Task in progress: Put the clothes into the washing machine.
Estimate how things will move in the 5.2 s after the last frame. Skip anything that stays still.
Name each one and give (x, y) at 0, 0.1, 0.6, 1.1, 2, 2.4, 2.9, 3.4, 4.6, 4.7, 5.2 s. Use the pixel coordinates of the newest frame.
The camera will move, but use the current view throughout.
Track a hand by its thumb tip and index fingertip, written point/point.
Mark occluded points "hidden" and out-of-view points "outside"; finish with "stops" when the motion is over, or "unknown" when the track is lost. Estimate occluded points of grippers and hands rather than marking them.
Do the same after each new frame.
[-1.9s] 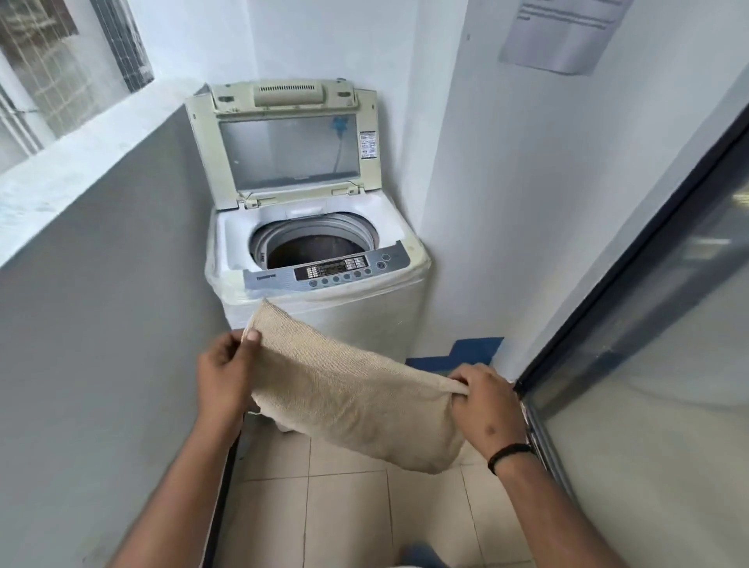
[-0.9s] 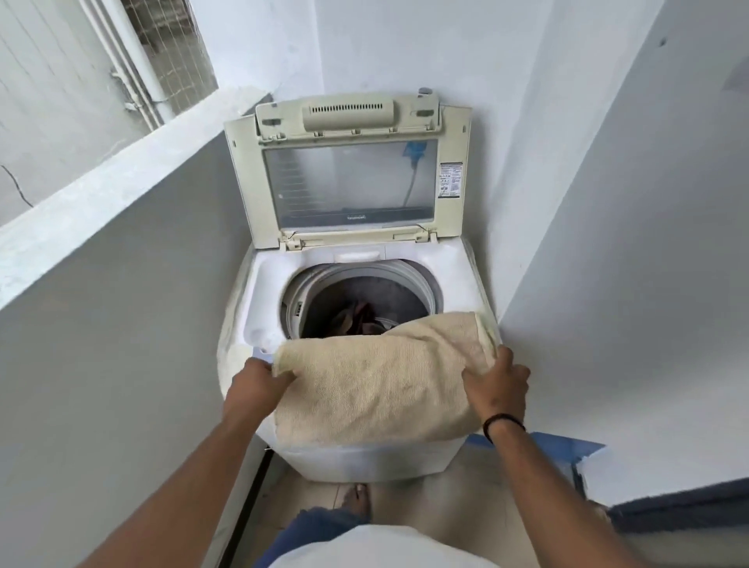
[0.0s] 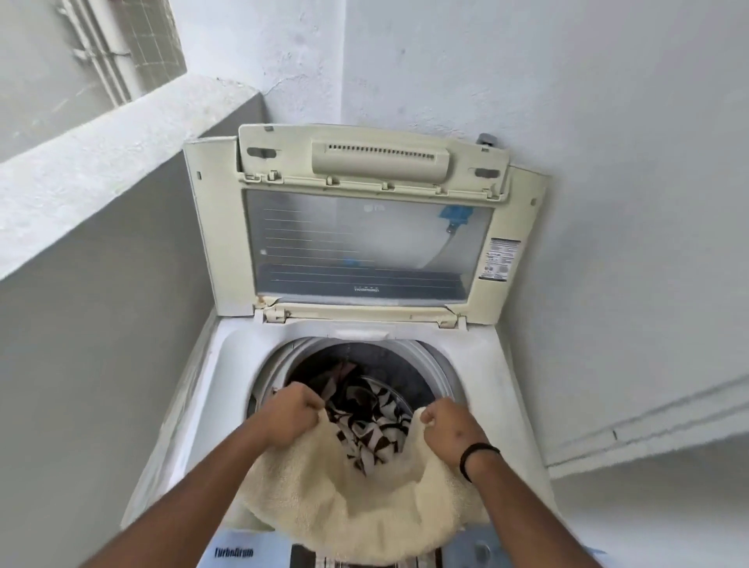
beige towel: (365, 509) (359, 490) (354, 425) (349, 447) (333, 444) (333, 444) hidden hidden hidden hidden hidden
left hand: (309, 420)/(323, 417) (318, 407)/(326, 395) (299, 421)/(297, 385) (320, 446)/(315, 434) (425, 494)/(430, 481) outside unknown
right hand: (438, 430)/(427, 436) (425, 422)/(416, 427) (405, 403)/(402, 396) (403, 463)/(400, 458) (539, 521)/(530, 521) outside unknown

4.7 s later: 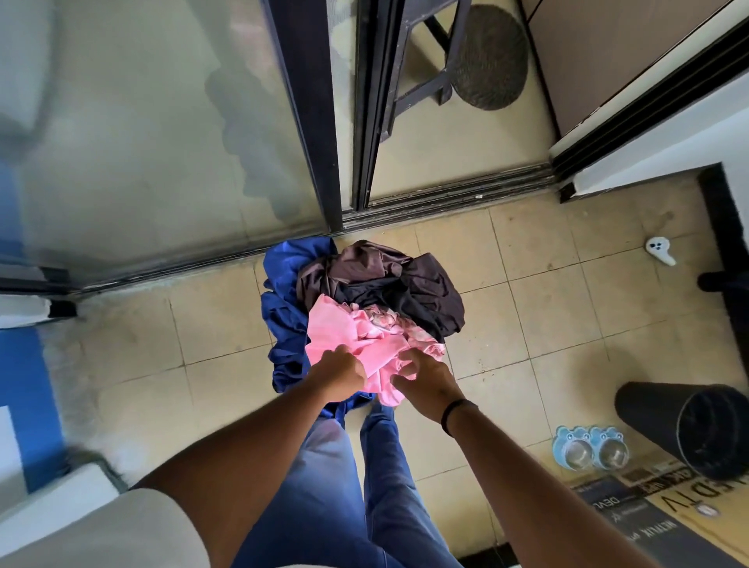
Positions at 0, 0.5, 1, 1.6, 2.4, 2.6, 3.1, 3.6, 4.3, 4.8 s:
pink eyelet curtain: (358, 345) (372, 363) (400, 401) (391, 406) (398, 407) (374, 408) (406, 429) (380, 403) (375, 370) (402, 381)
left hand: (354, 376)/(355, 372) (371, 364)/(374, 369) (360, 409)/(390, 402) (346, 358)/(358, 394) (345, 369)/(360, 345) (342, 334)/(355, 345) (448, 463)/(376, 310) (311, 384)/(282, 359) (345, 381)/(276, 316) (390, 413)/(333, 340)
right hand: (393, 377)/(398, 356) (402, 401)/(416, 354) (425, 348)/(413, 368) (385, 464)/(410, 325) (412, 313)/(405, 326) (394, 481)/(396, 325) (424, 324)/(416, 341) (458, 338)/(470, 278) (423, 347)/(431, 293) (442, 288)/(378, 319)

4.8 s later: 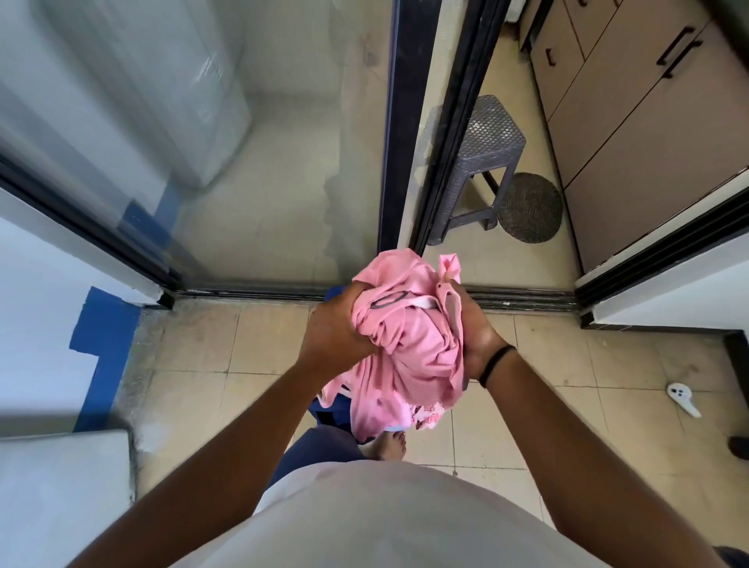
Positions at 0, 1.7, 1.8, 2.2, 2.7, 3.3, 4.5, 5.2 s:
pink eyelet curtain: (404, 340) hidden hidden hidden outside outside hidden outside
left hand: (393, 334)/(374, 289) outside outside unknown
right hand: (437, 277)/(399, 293) outside outside unknown

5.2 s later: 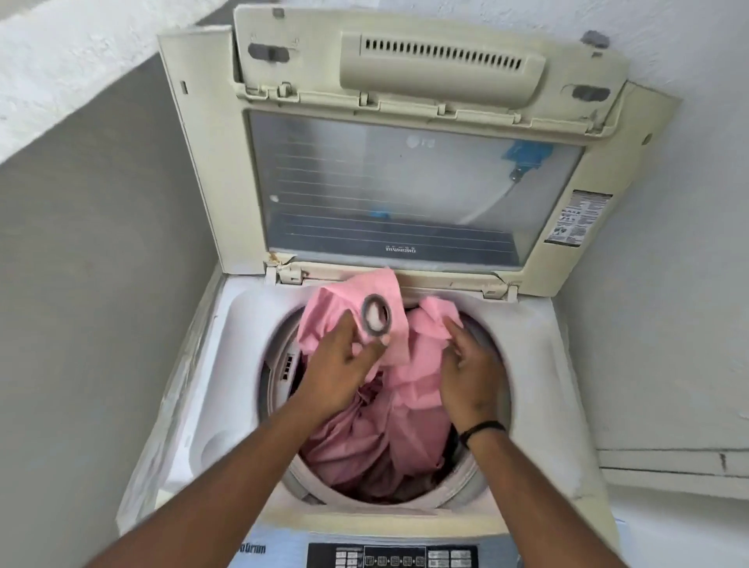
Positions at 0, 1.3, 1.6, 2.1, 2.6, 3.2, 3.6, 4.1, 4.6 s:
pink eyelet curtain: (386, 392) (376, 400) (376, 401) (366, 411) (373, 401) (358, 431) (358, 431) (358, 431) hidden
left hand: (385, 337)/(373, 330) (336, 369)/(355, 348) (335, 371)/(356, 350) (340, 371)/(353, 350) (343, 370)/(354, 355) (372, 391)/(376, 372) (455, 484)/(459, 466) outside unknown
right hand: (451, 347)/(446, 317) (394, 448)/(397, 441) (349, 458)/(344, 440) (364, 377)/(371, 349) (356, 435)/(353, 438) (416, 403)/(413, 408) outside unknown

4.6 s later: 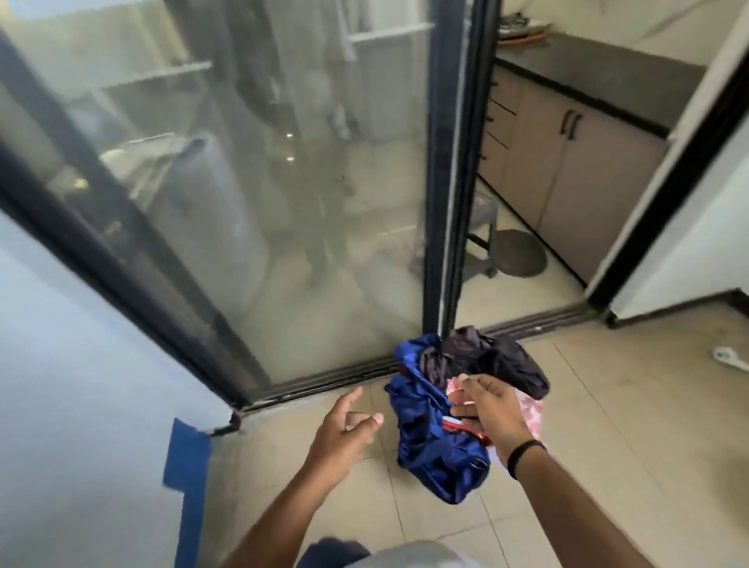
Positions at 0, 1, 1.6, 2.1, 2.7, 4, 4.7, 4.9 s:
pink diamond-patterned cloth: (521, 408) (521, 408) (479, 394) (481, 361) (489, 325) (443, 300) (451, 295) (451, 299)
left hand: (378, 416)/(364, 388) (480, 378)/(482, 379) (478, 407)/(476, 410) (465, 379)/(466, 367) (469, 341)/(470, 334) (451, 293)/(448, 297) (459, 312)/(444, 260) (461, 290)/(441, 270)
right hand: (458, 379)/(454, 392) (493, 379)/(495, 380) (480, 398)/(491, 400) (490, 370)/(496, 368) (494, 281)/(499, 298) (471, 259)/(495, 272) (458, 256)/(447, 279) (474, 244)/(450, 270)

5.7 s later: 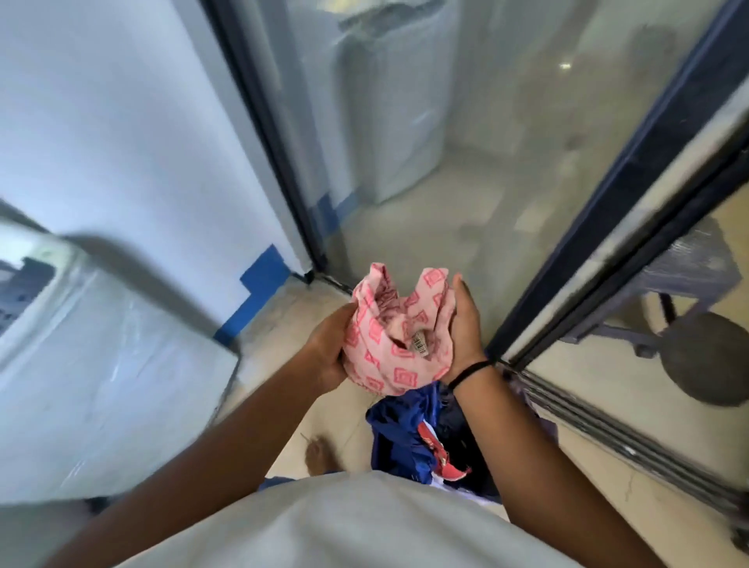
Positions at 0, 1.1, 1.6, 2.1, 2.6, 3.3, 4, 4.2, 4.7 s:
pink diamond-patterned cloth: (398, 337) outside outside outside outside outside outside outside hidden
left hand: (361, 297)/(380, 316) outside outside outside outside/(8, 376) outside outside outside (203, 366)/(217, 347)
right hand: (452, 280)/(402, 277) outside outside outside outside outside/(5, 360) outside (46, 252)/(49, 269) (289, 382)/(287, 389)

